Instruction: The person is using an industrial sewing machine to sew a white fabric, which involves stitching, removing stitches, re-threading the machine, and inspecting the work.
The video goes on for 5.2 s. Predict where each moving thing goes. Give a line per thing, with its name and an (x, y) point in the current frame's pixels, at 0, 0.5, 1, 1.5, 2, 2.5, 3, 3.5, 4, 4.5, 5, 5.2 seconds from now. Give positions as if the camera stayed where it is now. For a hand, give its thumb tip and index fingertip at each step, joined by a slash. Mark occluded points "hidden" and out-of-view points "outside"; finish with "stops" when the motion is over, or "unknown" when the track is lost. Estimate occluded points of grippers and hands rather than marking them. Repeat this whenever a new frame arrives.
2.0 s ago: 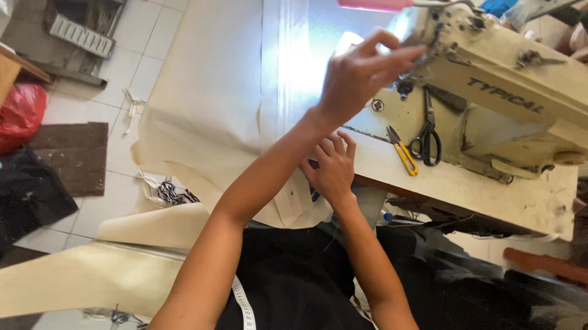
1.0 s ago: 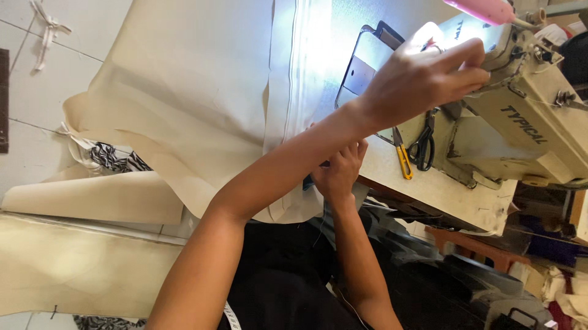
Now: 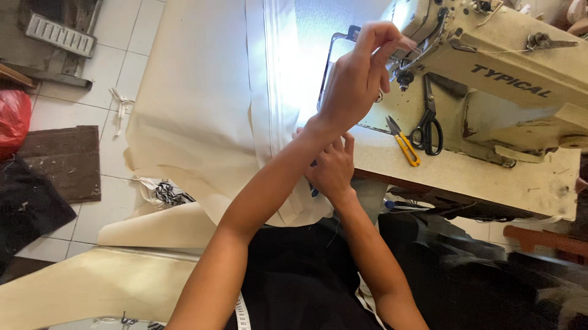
yellow-handled thread snips: (403, 142) (403, 142) (403, 142) (403, 142) (403, 142) (403, 142) (397, 136) (402, 103) (398, 94) (420, 105) (338, 170) (366, 161)
white sewing thread: (418, 50) (410, 52) (422, 53) (413, 41) (408, 61) (393, 64) (393, 70) (388, 69) (387, 68) (383, 89) (376, 90) (364, 103)
left hand: (391, 48)/(393, 44) (394, 48)/(403, 36) (413, 64)/(413, 59) (392, 41)/(396, 49) (391, 79)/(386, 79) (373, 77)/(372, 81) (368, 78)/(368, 86) (364, 75)/(369, 82) (364, 77)/(369, 84) (371, 111)/(373, 117) (356, 89)/(374, 100) (361, 107)/(361, 116)
right hand: (307, 148)/(296, 132) (296, 145)/(295, 135) (299, 146)/(294, 135) (305, 149)/(306, 143) (296, 148)/(303, 140) (307, 150)/(312, 139) (396, 143)/(400, 133) (384, 102)/(403, 92) (386, 92)/(394, 88) (389, 86)/(392, 74) (332, 164)/(324, 155) (346, 163)/(349, 146)

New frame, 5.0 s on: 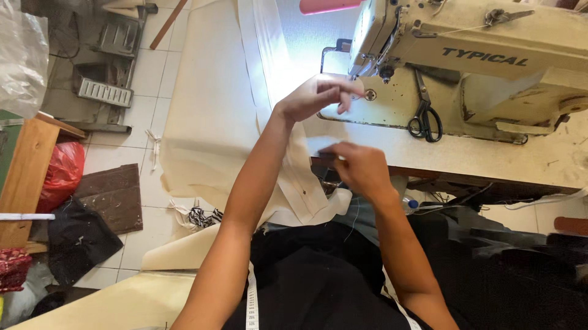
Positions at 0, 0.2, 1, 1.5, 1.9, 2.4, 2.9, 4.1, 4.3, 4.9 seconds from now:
yellow-handled thread snips: (334, 157) (359, 145) (368, 107) (377, 126) (397, 148) (429, 149) (400, 140) stops
white sewing thread: (358, 82) (351, 96) (356, 107) (355, 100) (355, 90) (357, 70) (357, 76) (354, 77) (355, 76) (354, 64)
left hand: (340, 84)/(360, 93) (349, 100)/(351, 108) (355, 116)/(358, 122) (354, 110)/(355, 116) (348, 94)/(356, 100) (351, 74)/(354, 90) (354, 80)/(351, 95) (351, 82)/(348, 95) (351, 82)/(348, 94) (341, 84)/(346, 78)
right hand: (333, 156)/(324, 149) (346, 154)/(347, 139) (366, 111)/(368, 104) (352, 123)/(366, 99) (365, 147)/(364, 149) (410, 152)/(429, 142) (384, 106)/(388, 94) (394, 89)/(391, 83) (398, 92)/(397, 84) (348, 69)/(365, 68)

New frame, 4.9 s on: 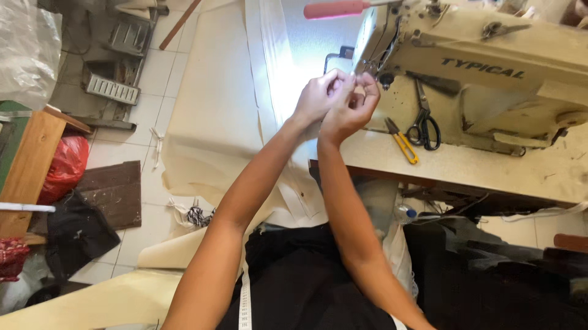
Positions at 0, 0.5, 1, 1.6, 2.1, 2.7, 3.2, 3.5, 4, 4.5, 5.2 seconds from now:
white sewing thread: (358, 73) (363, 71) (363, 83) (360, 78) (347, 84) (337, 89) (330, 98) (335, 93) (358, 77) (366, 74) (369, 96)
left hand: (345, 92)/(350, 86) (344, 85)/(346, 81) (351, 81)/(360, 85) (351, 85)/(352, 91) (336, 87)/(342, 95) (306, 85)/(313, 89) (303, 100)/(303, 99) (288, 87)/(292, 88) (266, 58)/(276, 58) (266, 58)/(274, 60) (277, 56)/(284, 59)
right hand: (352, 78)/(368, 78) (363, 76)/(367, 78) (350, 92)/(351, 91) (341, 100)/(342, 100) (332, 230)/(330, 238) (340, 116)/(356, 95) (384, 84)/(361, 70) (364, 81)/(357, 75) (362, 78)/(356, 86) (367, 75)/(355, 94) (366, 100)/(364, 100)

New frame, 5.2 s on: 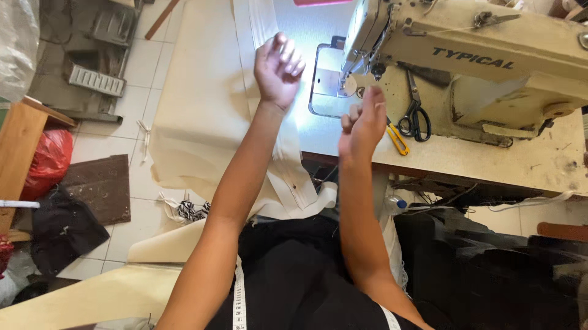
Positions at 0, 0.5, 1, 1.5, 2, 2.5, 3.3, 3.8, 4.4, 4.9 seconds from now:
yellow-handled thread snips: (395, 137) (395, 137) (395, 137) (395, 137) (395, 137) (390, 125) (371, 147) (387, 141) (369, 112) (368, 109)
white sewing thread: (369, 84) (338, 110) (352, 74) (349, 87) (366, 98) (374, 111) (372, 113) (356, 88) (363, 93) (362, 95)
left hand: (275, 41)/(282, 45) (348, 93)/(340, 88) (330, 71)/(328, 68) (347, 82)/(336, 73) (362, 100)/(365, 97) (374, 112)/(374, 113) (372, 113)/(372, 115) (355, 92)/(356, 90) (358, 96)/(360, 95) (358, 98)/(360, 96)
right hand: (366, 89)/(365, 88) (342, 128)/(336, 125) (368, 78)/(371, 79) (353, 96)/(354, 102) (370, 102)/(370, 99) (388, 130)/(391, 123) (380, 125)/(365, 131) (398, 118)/(387, 128) (366, 112)/(361, 118) (361, 108)/(359, 113)

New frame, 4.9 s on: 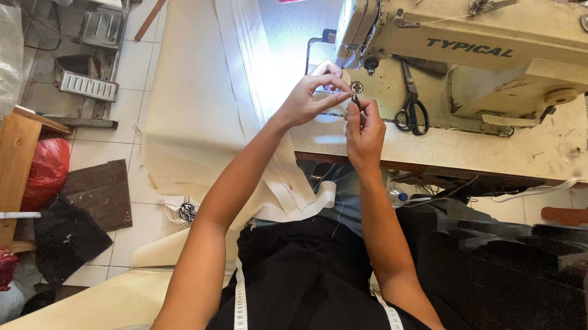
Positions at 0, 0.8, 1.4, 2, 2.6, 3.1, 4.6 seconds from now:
yellow-handled thread snips: (358, 108) (373, 95) (353, 97) (350, 97) (351, 96) stops
white sewing thread: (352, 93) (331, 68) stops
left hand: (348, 96)/(351, 94) (325, 69)/(325, 69) (330, 71)/(330, 73) stops
right hand: (353, 106)/(351, 111) (372, 90)/(371, 96) (362, 92)/(364, 96) (361, 92)/(363, 96) (360, 91)/(364, 90) (358, 87)/(360, 82) (358, 88)/(360, 83)

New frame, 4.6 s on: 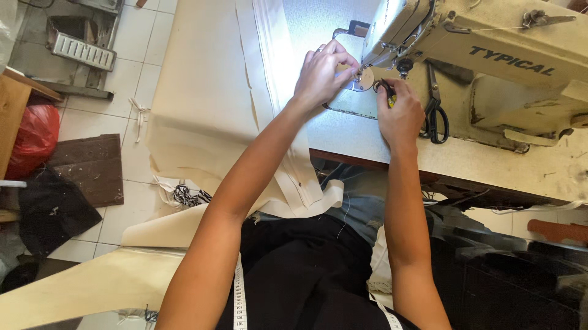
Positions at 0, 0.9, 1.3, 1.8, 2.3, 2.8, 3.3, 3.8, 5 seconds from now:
yellow-handled thread snips: (389, 95) (389, 96) (390, 95) (390, 95) (387, 92) (381, 85) (372, 84) stops
left hand: (356, 67)/(357, 70) (357, 67)/(357, 69) (357, 67)/(357, 69) (357, 67)/(357, 70) (358, 68)/(358, 71) (354, 64)/(352, 62) (348, 62)/(344, 64) stops
right hand: (383, 88)/(384, 83) (383, 88)/(384, 84) (384, 88)/(385, 83) (383, 88)/(384, 84) (381, 86)/(385, 78) (370, 77)/(368, 68) (363, 75)/(365, 69) stops

